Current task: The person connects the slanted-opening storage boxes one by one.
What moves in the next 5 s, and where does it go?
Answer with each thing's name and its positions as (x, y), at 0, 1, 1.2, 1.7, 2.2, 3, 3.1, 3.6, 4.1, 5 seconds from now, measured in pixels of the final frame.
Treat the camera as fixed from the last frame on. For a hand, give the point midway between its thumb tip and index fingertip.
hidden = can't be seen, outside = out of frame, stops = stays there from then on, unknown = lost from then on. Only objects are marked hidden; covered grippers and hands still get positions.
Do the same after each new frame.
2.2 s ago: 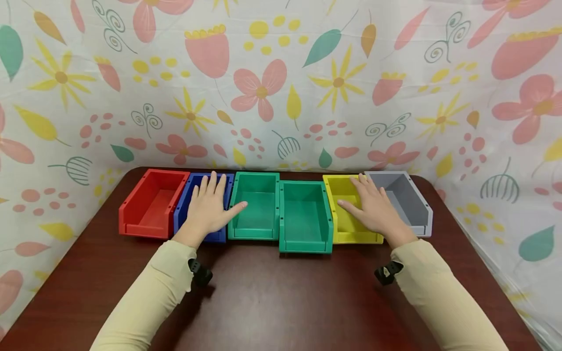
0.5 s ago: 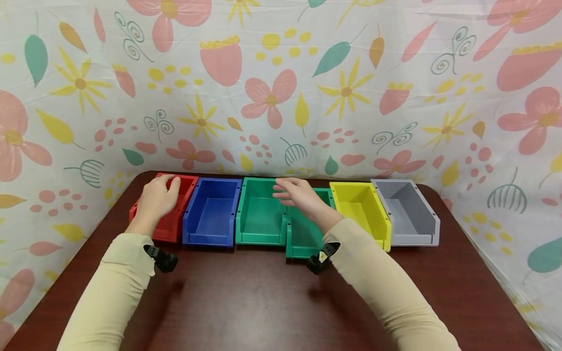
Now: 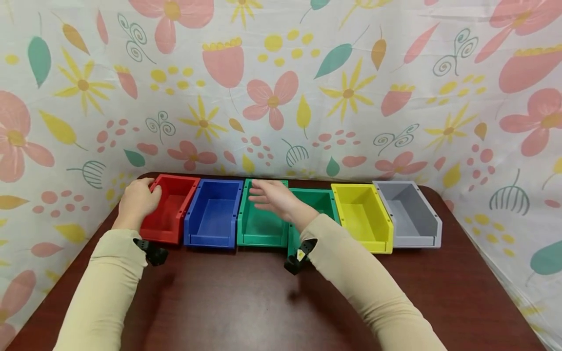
red storage bin: (169, 209) (169, 210) (170, 211) (164, 212) (163, 210) (161, 210) (161, 209) (159, 210) (153, 210) (150, 210)
left hand: (165, 182) (161, 197) (164, 198) (158, 199) stops
right hand: (261, 182) (250, 183) (252, 184) (245, 193) (243, 203) (249, 201) (250, 196) (251, 194) stops

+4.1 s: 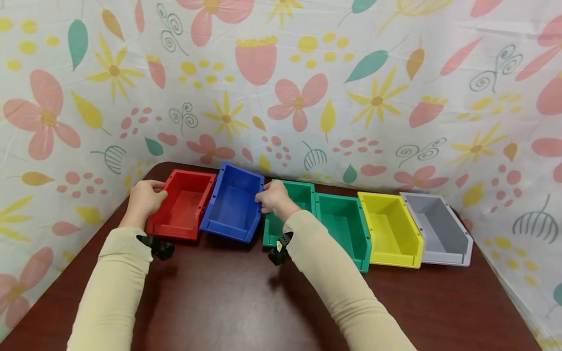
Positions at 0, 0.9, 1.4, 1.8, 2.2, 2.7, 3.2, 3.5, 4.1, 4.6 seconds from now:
right hand: (269, 193) (270, 189) (268, 188) (266, 185) (269, 186) (234, 178) (217, 190) (217, 190) unknown

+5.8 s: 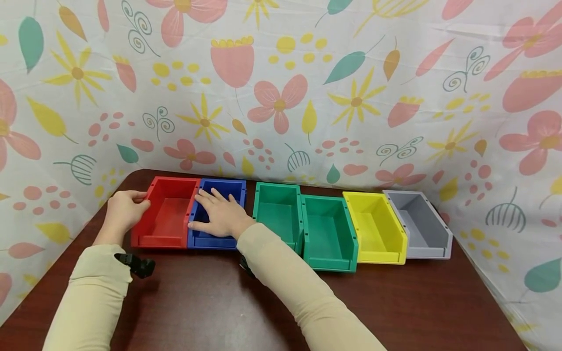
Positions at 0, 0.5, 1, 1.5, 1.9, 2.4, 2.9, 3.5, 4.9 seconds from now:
red storage bin: (165, 213) (166, 214) (166, 215) (158, 215) (158, 215) (148, 207) stops
blue storage bin: (218, 214) (218, 215) (212, 216) (212, 216) (212, 216) (212, 216) (212, 216) (212, 216) (203, 212)
green storage bin: (277, 214) (277, 214) (277, 214) (277, 214) (277, 214) (277, 214) (277, 214) (277, 214) (265, 217)
left hand: (157, 198) (156, 198) (156, 199) (147, 199) (147, 195) (173, 185) (194, 194) (194, 197) (189, 196)
right hand: (199, 209) (204, 206) (230, 193) unknown

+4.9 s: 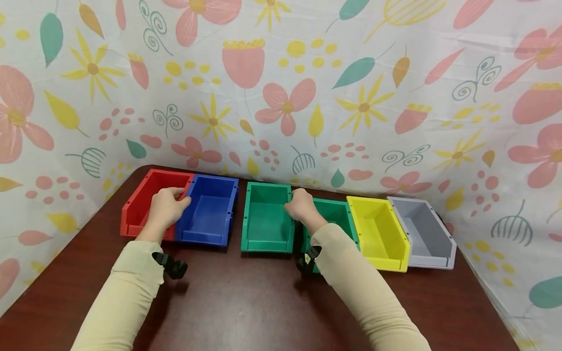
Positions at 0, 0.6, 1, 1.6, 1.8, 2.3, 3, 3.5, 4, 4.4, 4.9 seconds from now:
green storage bin: (269, 217) (264, 208) (263, 208) (262, 206) (262, 205) (260, 200) (258, 199) (262, 201) (263, 201) (263, 202) hidden
right hand: (298, 202) (296, 194) (295, 194) (294, 193) (293, 192) (293, 184) (291, 180) (293, 182) (287, 177) (253, 185) unknown

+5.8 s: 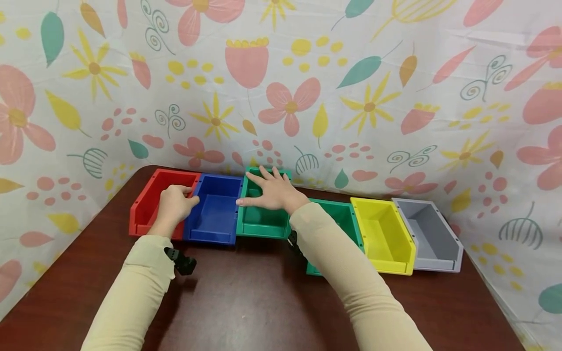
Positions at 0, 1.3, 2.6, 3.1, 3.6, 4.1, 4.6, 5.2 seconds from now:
blue storage bin: (215, 209) (216, 209) (217, 212) (215, 214) (211, 217) (202, 219) stops
left hand: (204, 192) (204, 193) (204, 194) (202, 195) (196, 198) (191, 199) (193, 198) (220, 193)

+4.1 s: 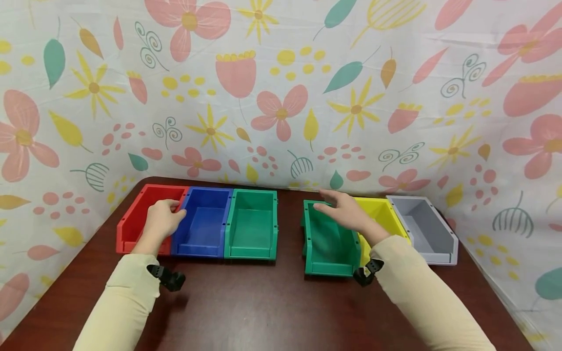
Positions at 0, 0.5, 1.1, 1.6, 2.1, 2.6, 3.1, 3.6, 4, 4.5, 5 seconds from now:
green storage bin: (332, 238) (332, 238) (332, 238) (332, 238) (325, 237) (315, 233) (313, 231) (307, 222) (305, 220) stops
left hand: (190, 206) (191, 204) (217, 198) (239, 208) stops
right hand: (326, 197) (340, 199) (353, 200) (364, 211) (358, 214) (347, 221) (344, 224) (339, 218) (337, 214) (333, 207) (331, 204)

